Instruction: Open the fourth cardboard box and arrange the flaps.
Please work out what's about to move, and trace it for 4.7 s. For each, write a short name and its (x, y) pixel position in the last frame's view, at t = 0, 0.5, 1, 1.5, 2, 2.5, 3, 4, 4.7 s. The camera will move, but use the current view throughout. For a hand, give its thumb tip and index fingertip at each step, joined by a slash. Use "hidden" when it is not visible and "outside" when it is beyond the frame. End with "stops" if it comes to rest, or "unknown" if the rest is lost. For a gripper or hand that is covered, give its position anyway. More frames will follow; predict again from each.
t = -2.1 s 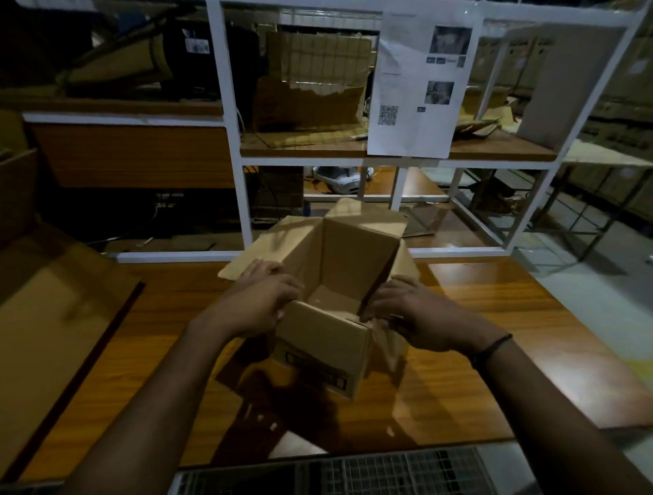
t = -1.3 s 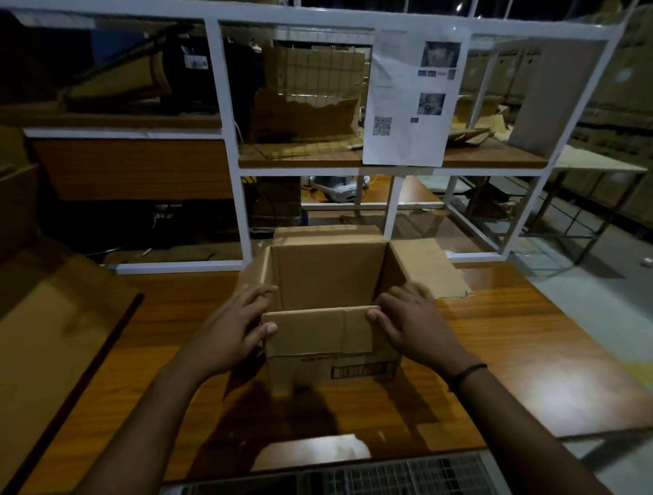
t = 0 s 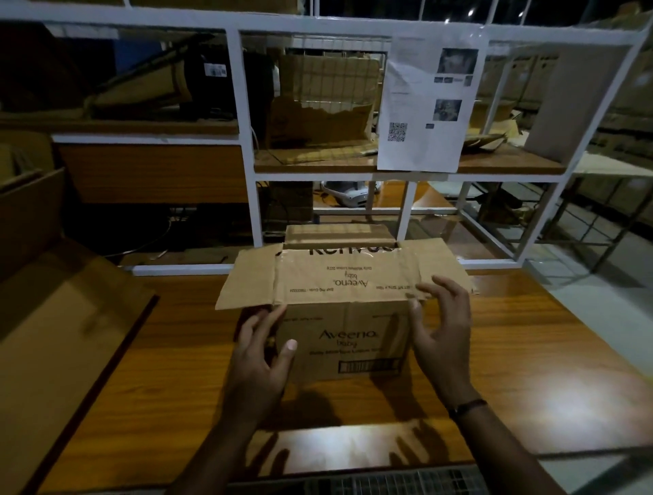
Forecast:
small Aveeno cardboard box: (344, 309) (340, 308) (289, 305) (158, 208) (16, 45) outside outside outside outside
left hand: (291, 342)/(281, 305) (314, 361)/(285, 304) (266, 358)/(242, 277) (119, 284)/(76, 170) outside outside outside outside outside
right hand: (415, 302)/(421, 287) (366, 359)/(380, 310) (313, 337)/(326, 280) (194, 253)/(220, 182) (78, 108)/(114, 19) outside outside outside outside

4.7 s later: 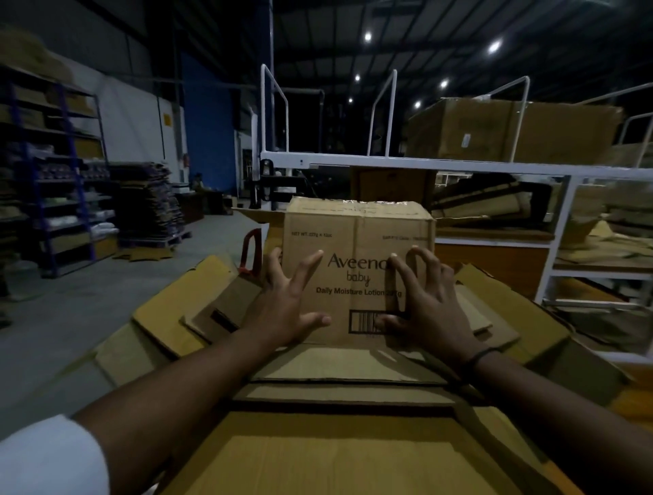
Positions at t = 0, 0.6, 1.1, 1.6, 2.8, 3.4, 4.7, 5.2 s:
small Aveeno cardboard box: (357, 278) (363, 277) (358, 281) (358, 280) (352, 310) (343, 322) stops
left hand: (329, 317)/(320, 248) (327, 324)/(312, 258) (312, 319)/(303, 261) (296, 220)/(275, 195) (315, 308)/(305, 309) (308, 329)/(286, 321) (337, 331)/(297, 331) (334, 332)/(284, 322)
right hand: (380, 323)/(396, 255) (386, 330)/(446, 263) (396, 331)/(427, 280) (435, 208)/(440, 208) (409, 299)/(401, 288) (393, 316)/(388, 307) (340, 330)/(367, 363) (365, 321)/(400, 314)

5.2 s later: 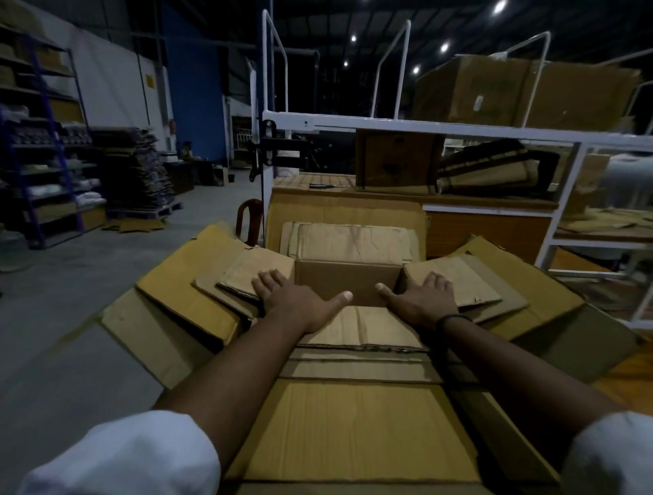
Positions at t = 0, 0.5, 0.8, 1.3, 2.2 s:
small Aveeno cardboard box: (349, 288) (337, 288) (336, 287) (346, 287) (369, 300)
left hand: (347, 295)/(294, 287) (348, 296)/(319, 316) (347, 294)/(317, 318) (329, 293)/(316, 313) (332, 365)/(302, 322)
right hand: (376, 285)/(408, 280) (341, 279)/(361, 255) (337, 282)/(360, 265) (339, 293)/(353, 306) (371, 380)/(384, 331)

